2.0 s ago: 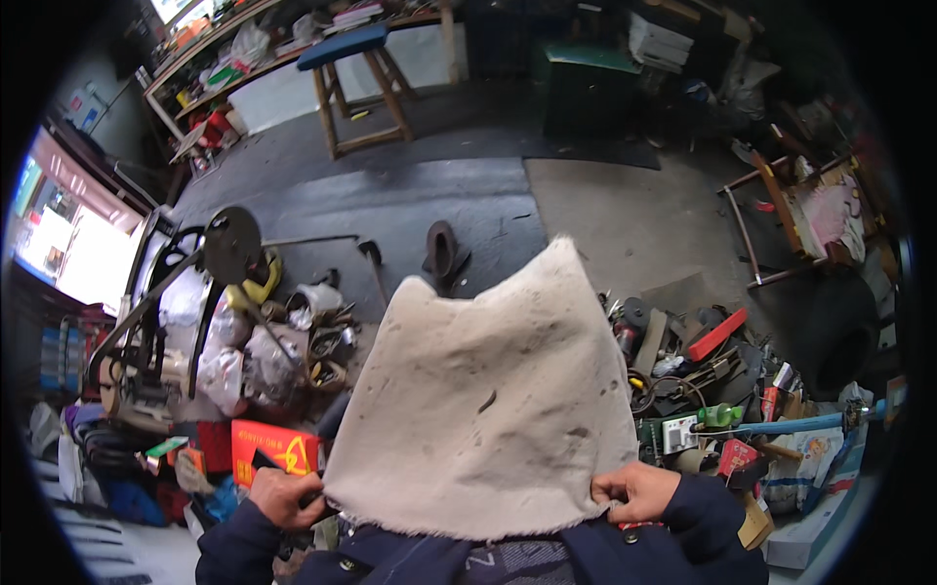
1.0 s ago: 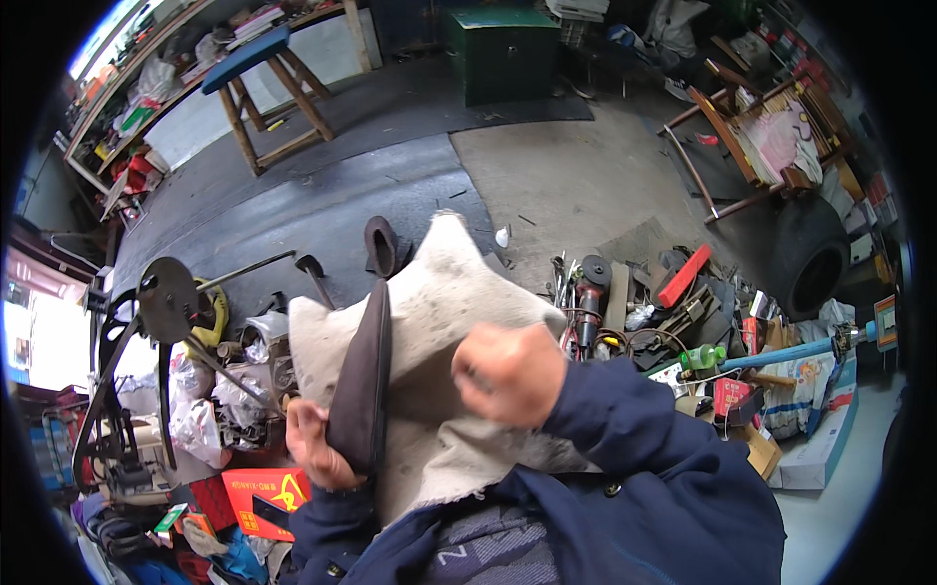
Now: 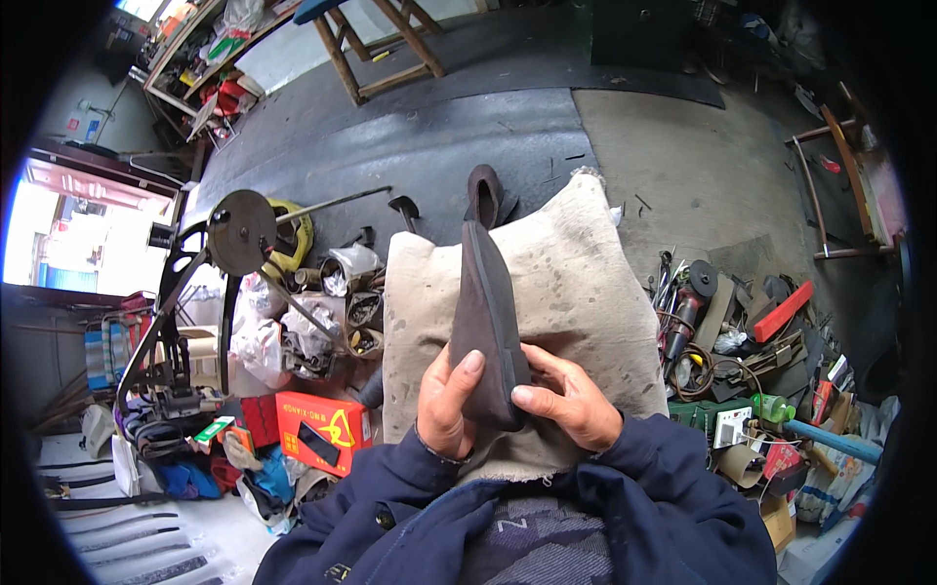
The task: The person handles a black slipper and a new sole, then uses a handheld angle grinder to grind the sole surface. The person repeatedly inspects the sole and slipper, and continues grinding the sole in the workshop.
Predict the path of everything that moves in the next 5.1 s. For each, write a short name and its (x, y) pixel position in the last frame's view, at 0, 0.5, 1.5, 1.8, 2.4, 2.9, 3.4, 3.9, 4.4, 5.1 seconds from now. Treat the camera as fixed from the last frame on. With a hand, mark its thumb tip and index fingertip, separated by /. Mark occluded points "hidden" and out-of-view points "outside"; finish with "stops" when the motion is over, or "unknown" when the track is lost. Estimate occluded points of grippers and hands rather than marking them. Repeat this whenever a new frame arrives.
dark suede slipper: (488, 325) (477, 329) (468, 321) (442, 325) (464, 316) (470, 357) stops
left hand: (476, 353)/(493, 337) (466, 334)/(488, 328) (472, 409)/(492, 375) (420, 401)/(435, 344) (513, 397)/(501, 306) (453, 254)/(484, 248) (485, 296)/(493, 283) (469, 284)/(485, 275) (463, 283)/(484, 274) (469, 295)/(491, 285)
right hand: (515, 393)/(497, 347) (530, 377)/(492, 346) (527, 364)/(495, 336) (511, 390)/(494, 333) (516, 360)/(525, 312) (515, 345)/(514, 288) (502, 335)/(506, 298) (506, 328)/(508, 297) (503, 324)/(503, 297) (500, 323)/(505, 297)

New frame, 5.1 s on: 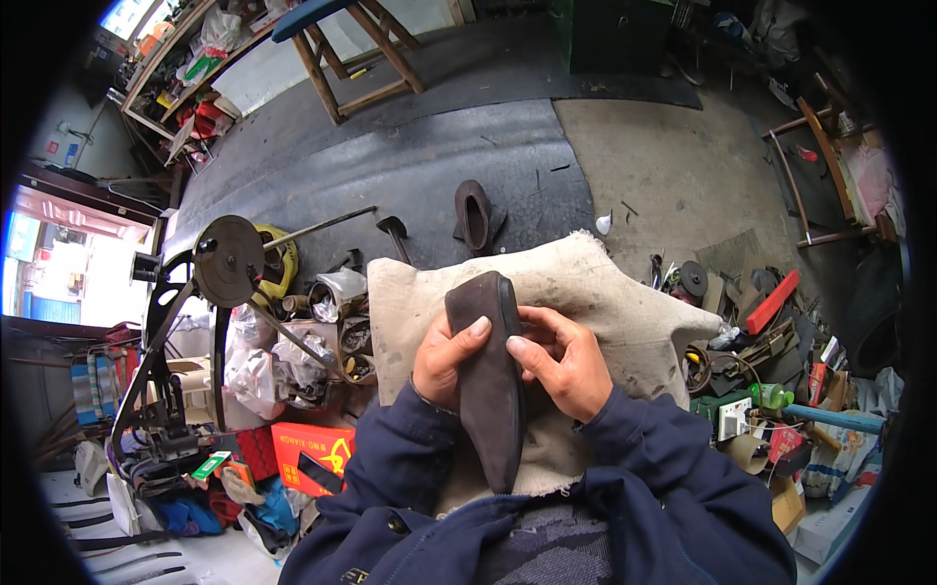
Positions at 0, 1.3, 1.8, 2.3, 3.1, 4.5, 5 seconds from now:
dark suede slipper: (489, 377) (483, 380) (482, 380) (470, 379) (475, 379) stops
left hand: (480, 318)/(499, 306) (459, 303)/(484, 294) (452, 307)/(480, 294) (409, 312)/(448, 293) (398, 317)/(452, 286) (416, 315)/(461, 293) (427, 317)/(467, 296)
right hand: (511, 343)/(511, 316) (511, 339)/(505, 323) (509, 343)/(504, 323) (512, 357)/(497, 313) (514, 382)/(497, 327) (516, 350)/(512, 323) (517, 352)/(520, 336)

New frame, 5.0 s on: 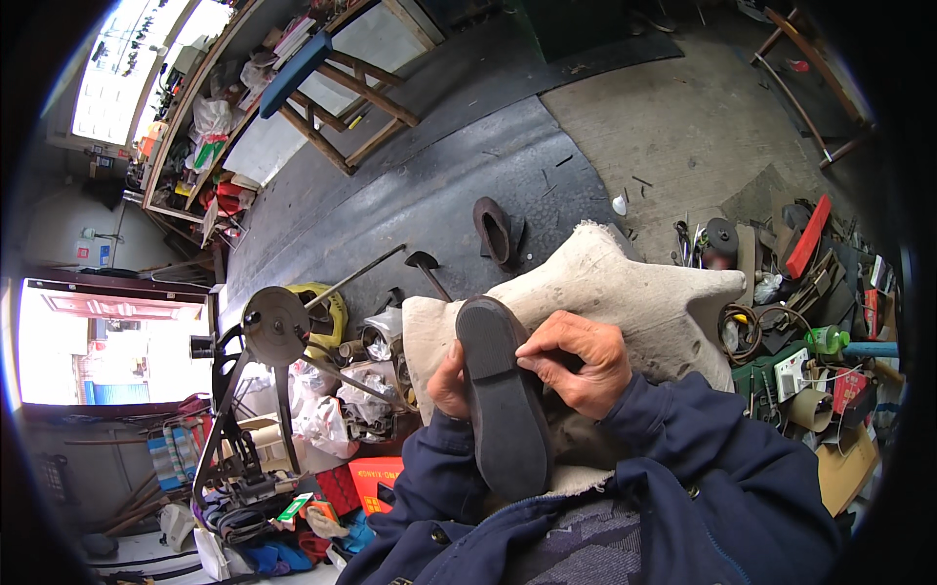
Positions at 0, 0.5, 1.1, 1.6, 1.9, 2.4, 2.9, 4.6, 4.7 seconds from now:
dark suede slipper: (501, 395) (504, 394) (500, 391) (498, 385) (504, 384) (532, 370) (543, 363) (507, 379) (504, 382)
left hand: (445, 345)/(483, 316) (442, 344)/(484, 314) (432, 334)/(473, 311) (429, 340)/(466, 302) (446, 342)/(484, 310) (476, 334)/(505, 316) (496, 336)/(520, 316) (476, 349)/(495, 334) (478, 370)/(489, 354)
right hand: (526, 362)/(524, 347) (527, 344)/(508, 317) (526, 345)/(511, 323) (507, 354)/(505, 309) (499, 376)/(508, 307) (520, 341)/(516, 318) (526, 332)/(523, 316) (578, 337)/(576, 286) (731, 267)/(732, 234)

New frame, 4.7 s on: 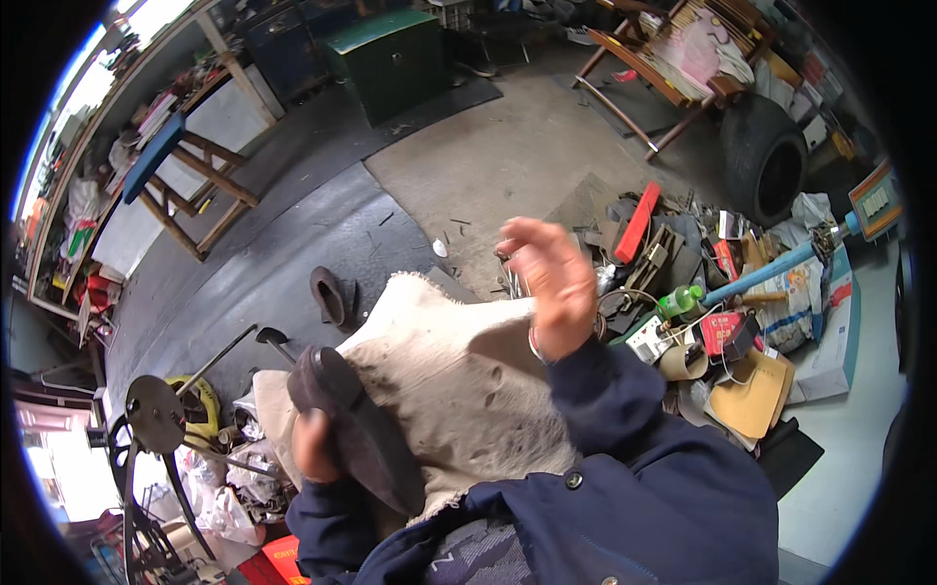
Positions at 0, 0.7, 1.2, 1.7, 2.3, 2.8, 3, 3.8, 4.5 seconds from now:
dark suede slipper: (359, 427) (349, 462) (354, 443) (361, 425) (366, 414) stops
red angle grinder: (541, 271) (554, 296) (562, 296) (576, 243) (720, 215) (511, 321) (493, 299) (508, 313) (522, 337)
left hand: (327, 418)/(332, 402) (324, 438)/(318, 418) (331, 414)/(324, 391) (333, 394)/(347, 378) (329, 425)/(295, 404) (570, 481)/(554, 405) (528, 418)/(468, 362) (542, 431)/(482, 371) outside
right hand: (520, 267)/(515, 239) (543, 299)/(565, 294) (551, 292)/(555, 294) (570, 270)/(556, 238) (789, 226)/(692, 168) (598, 312)/(442, 351) (474, 358)/(435, 275) (496, 379)/(450, 320) (522, 347)/(476, 313)

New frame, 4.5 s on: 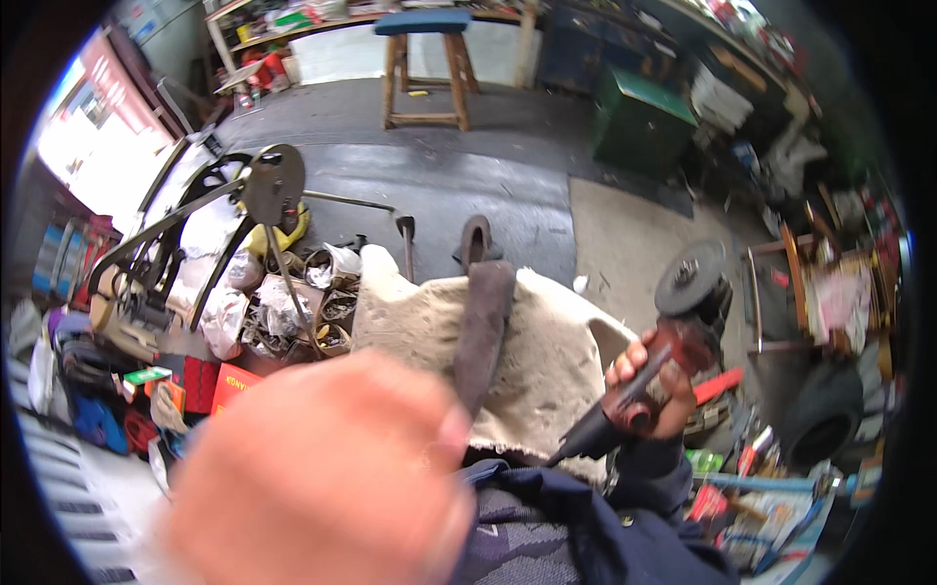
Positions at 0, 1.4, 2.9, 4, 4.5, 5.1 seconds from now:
red angle grinder: (656, 373) (647, 377) (620, 365) hidden hidden hidden
right hand: (668, 373)/(649, 334) (658, 377)/(641, 343) (603, 391)/(623, 382) (600, 391)/(610, 384) (741, 275)/(738, 257) (754, 307)/(739, 296)

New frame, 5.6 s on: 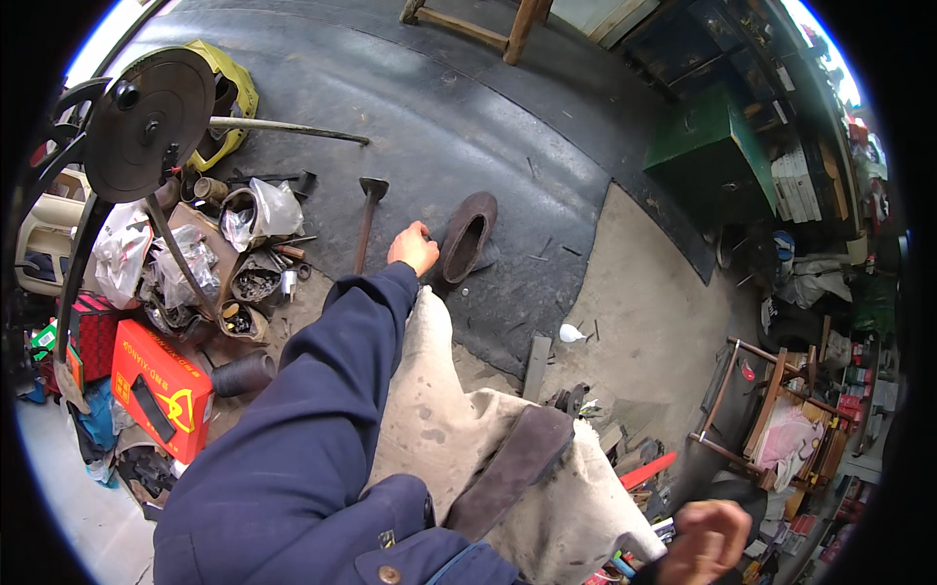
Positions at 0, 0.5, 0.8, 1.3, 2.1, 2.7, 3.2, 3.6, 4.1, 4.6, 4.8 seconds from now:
dark suede slipper: (512, 471) (512, 471) (512, 471) (512, 471) (512, 471) (512, 471) (512, 471) (512, 471) (512, 471) (512, 471) (475, 470)
dark suede slipper: (466, 238) (466, 238) (466, 238) (466, 238) (467, 240) (419, 223) (420, 210) stops
black rubber sole piece: hidden (442, 236) (442, 236) hidden hidden (460, 242) (466, 238) (466, 215) (566, 474) (542, 572) (539, 560)
left hand: (432, 242)/(423, 232) (429, 242)/(424, 230) (434, 243)/(428, 230) (432, 245)/(428, 233) (467, 252)/(442, 236) (407, 237)/(405, 211) (441, 265)/(467, 240) (452, 215)/(459, 201) (510, 432)/(544, 414) (475, 532)/(477, 461) (490, 518)/(494, 472)
right hand: (694, 532)/(701, 500) (593, 491)/(593, 468) (593, 489)/(593, 467) (593, 491)/(595, 468) (589, 488)/(592, 464) (589, 495)/(593, 468) (593, 497)/(597, 470) (585, 498)/(590, 470) (659, 510)/(611, 460) (572, 578)/(580, 530) (562, 569)/(571, 539)

